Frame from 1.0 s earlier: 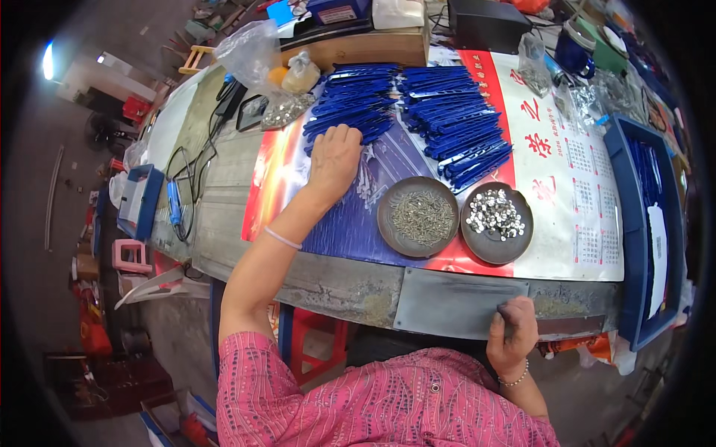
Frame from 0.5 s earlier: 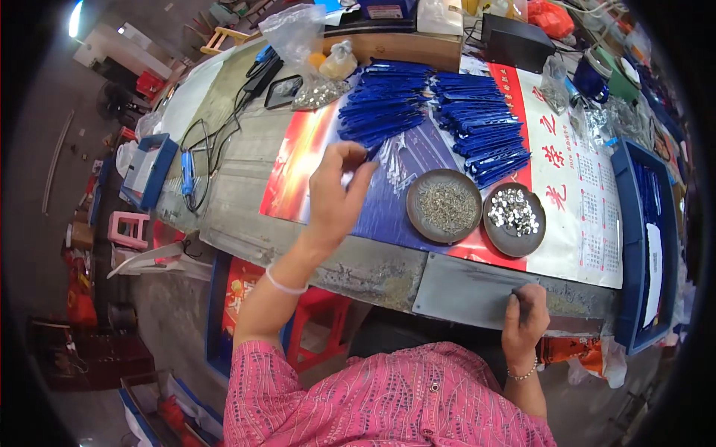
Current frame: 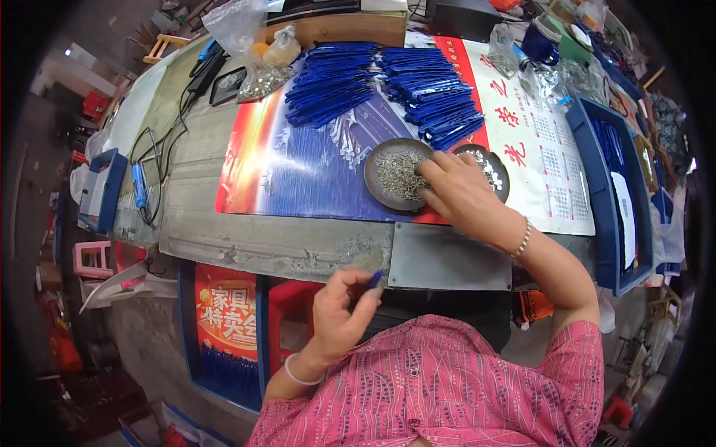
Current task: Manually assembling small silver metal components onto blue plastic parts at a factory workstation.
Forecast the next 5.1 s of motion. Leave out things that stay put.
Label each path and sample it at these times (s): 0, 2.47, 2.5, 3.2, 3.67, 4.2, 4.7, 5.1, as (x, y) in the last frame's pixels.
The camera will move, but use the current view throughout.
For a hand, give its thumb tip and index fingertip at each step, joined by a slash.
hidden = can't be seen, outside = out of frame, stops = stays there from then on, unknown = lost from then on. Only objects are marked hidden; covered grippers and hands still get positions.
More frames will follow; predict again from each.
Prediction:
blue plastic strip: (373, 282) (452, 302) (452, 302) (446, 285) (443, 275) (430, 276) (437, 261) (446, 266)
small silver metal pin: hidden (458, 298) (457, 298) (452, 283) (449, 275) (434, 275) hidden hidden
left hand: (372, 290)/(367, 277) (431, 306)/(443, 294) (431, 305)/(442, 294) (430, 300)/(435, 290) (435, 278)/(444, 268) (425, 283)/(429, 271) (435, 273)/(435, 257) (443, 283)/(443, 264)
right hand: (432, 190)/(430, 175) (458, 292)/(467, 293) (457, 293)/(467, 293) (453, 315)/(462, 298) (492, 220)/(494, 199) (492, 216)/(494, 215) (465, 286)/(473, 275) (461, 283)/(471, 275)

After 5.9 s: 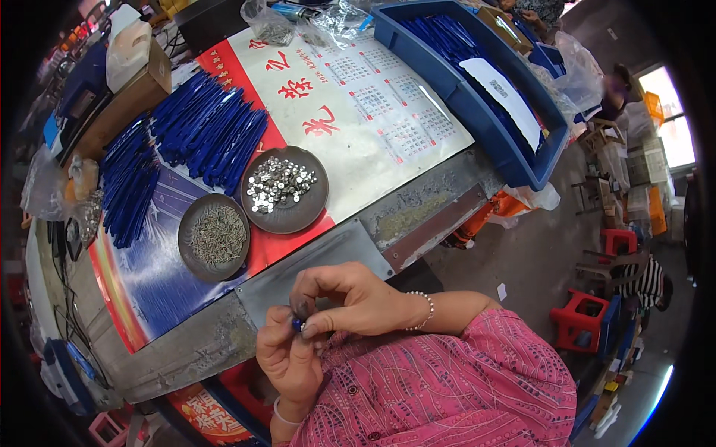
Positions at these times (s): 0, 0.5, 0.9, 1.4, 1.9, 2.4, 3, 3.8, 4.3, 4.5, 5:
blue plastic strip: (298, 324) (280, 327) (292, 321) (301, 315) (308, 319) (291, 329) (316, 324) (253, 277) (308, 283) (337, 267) (339, 281)
small round silver cap: (303, 326) hidden hidden hidden (314, 322) (296, 329) (321, 325) (333, 293) (340, 273) (343, 265) hidden
left hand: (306, 337)/(292, 325) (296, 343)/(273, 331) (303, 338)/(289, 326) (305, 329)/(305, 326) (316, 338)/(306, 329) (302, 343)/(284, 340) (316, 338)/(300, 328) (313, 265)/(326, 248) (318, 277)/(321, 261) (334, 280)/(336, 261) (338, 305)/(333, 289)
right hand: (307, 331)/(306, 314) (296, 336)/(291, 320) (290, 327)/(305, 315) (295, 335)/(315, 312) (307, 297)/(323, 231) (303, 310)/(307, 260) (361, 256)/(359, 267) (394, 253)/(400, 246) (389, 249)/(391, 243) (370, 253)/(369, 245) (334, 293)/(349, 292)

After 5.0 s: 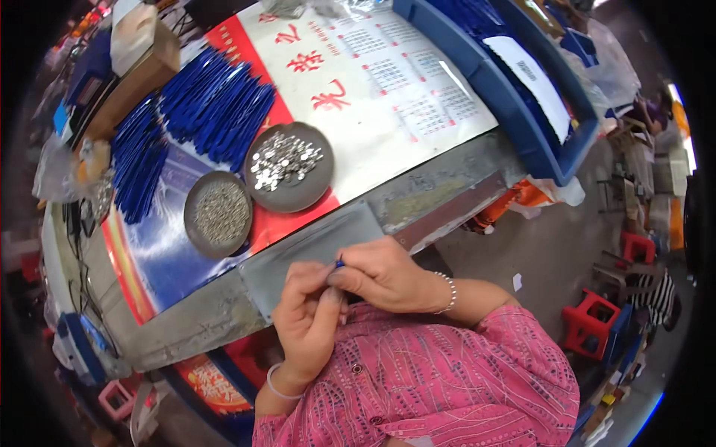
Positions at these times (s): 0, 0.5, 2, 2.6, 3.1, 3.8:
blue plastic strip: (339, 266) (343, 269) (304, 260) (302, 256) (323, 231) (337, 264)
left hand: (337, 290)/(332, 274) (344, 293)/(335, 275) (333, 245)/(337, 228) (287, 271)/(300, 253) (307, 249)/(316, 235) (339, 298)/(326, 271)
right hand: (332, 279)/(350, 277) (340, 280)/(360, 282) (411, 228)/(405, 226) (402, 241)/(405, 234) (382, 281)/(383, 271) (333, 274)/(348, 265)

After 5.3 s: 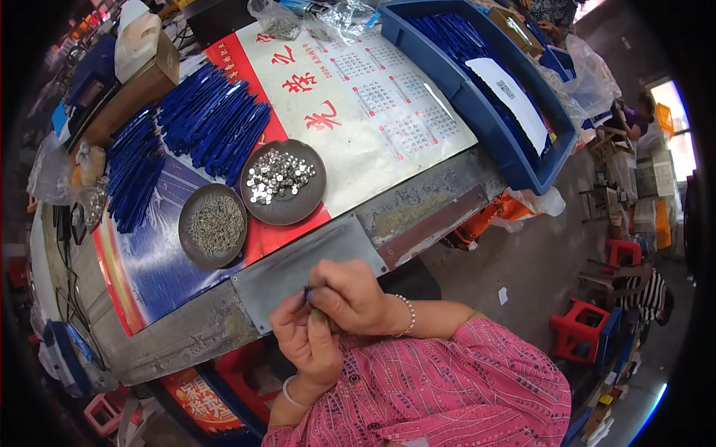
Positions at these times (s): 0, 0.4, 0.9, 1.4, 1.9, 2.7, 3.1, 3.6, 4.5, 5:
blue plastic strip: (308, 293) (303, 292) (296, 293) (308, 299) (320, 304) (310, 296) (304, 296) (308, 301) (304, 298) (219, 379)
small round silver cap: hidden hidden hidden hidden (324, 303) (314, 294) (307, 294) (310, 297) hidden hidden
left hand: (314, 315)/(291, 293) (312, 319)/(292, 296) (303, 317)/(283, 293) (312, 323)/(293, 302) (314, 320)/(296, 300) (308, 320)/(292, 301) (305, 316)/(289, 295) (308, 318)/(292, 295) (307, 321)/(294, 300) (228, 386)/(218, 378)
right hand: (306, 299)/(316, 291) (301, 300)/(309, 287) (297, 298)/(304, 285) (296, 296)/(304, 289) (304, 275)/(305, 265) (304, 306)/(305, 293) (304, 296)/(312, 290) (301, 301)/(307, 292) (294, 303)/(303, 292) (315, 274)/(305, 271)

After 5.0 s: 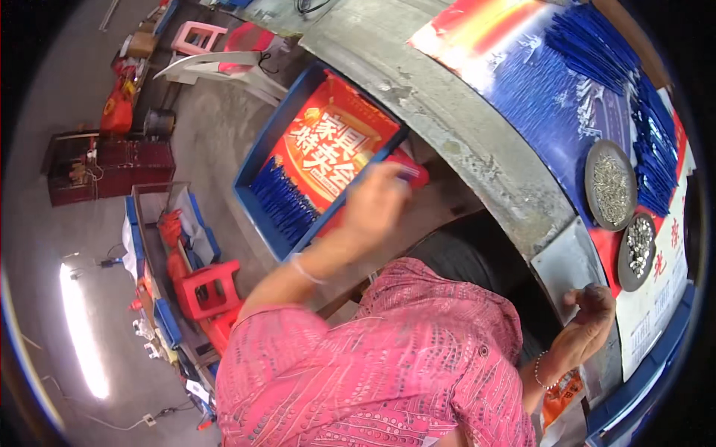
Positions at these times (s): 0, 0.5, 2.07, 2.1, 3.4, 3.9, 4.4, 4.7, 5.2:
blue plastic strip: hidden hidden (608, 98) (605, 98) (548, 239) (553, 253) (553, 312) (555, 329) (552, 329)
small silver metal pin: hidden hidden hidden hidden hidden hidden hidden (587, 336) (567, 316)
left hand: (397, 189)/(400, 172) (292, 202)/(292, 197) (593, 96)/(589, 89) (594, 102)/(592, 95) (545, 248)/(550, 239) (552, 256)/(554, 247) (547, 307)/(564, 303) (541, 317)/(562, 318) (536, 316)/(554, 312)
right hand: (608, 321)/(589, 292) (571, 303)/(564, 288) (599, 310)/(609, 305) (602, 299)/(615, 291) (606, 178)/(609, 166) (637, 203)/(638, 201) (590, 322)/(594, 313) (591, 328)/(595, 314) (567, 333)/(572, 320)

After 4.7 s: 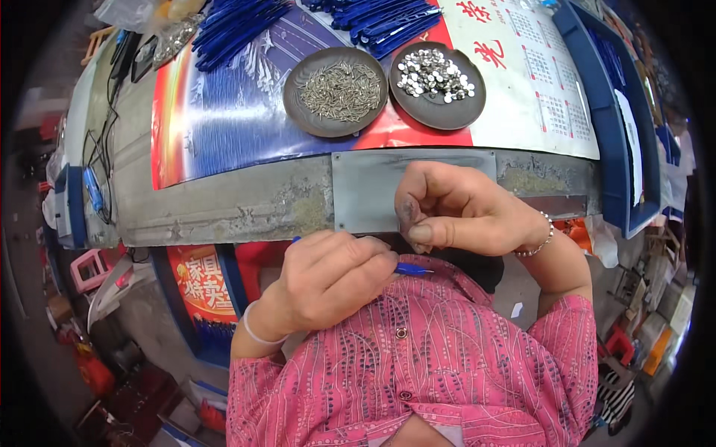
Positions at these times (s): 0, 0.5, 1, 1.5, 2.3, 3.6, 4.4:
blue plastic strip: (403, 268) (399, 272) (404, 271) (409, 269) (408, 274) hidden (394, 218)
small silver metal pin: (426, 250) (387, 256) (399, 250) (411, 244) (397, 257) hidden hidden
left hand: (382, 272)/(387, 260) (372, 279)/(375, 264) (384, 285)/(377, 268) (382, 277)/(388, 260) (383, 278)/(388, 262) (379, 283)/(385, 266) (377, 232)/(392, 206)
right hand: (416, 242)/(413, 222) (402, 269)/(402, 249) (410, 295)/(409, 281) (420, 246)/(416, 236) (413, 271)/(407, 248) (421, 285)/(416, 274) (457, 147)/(453, 120)

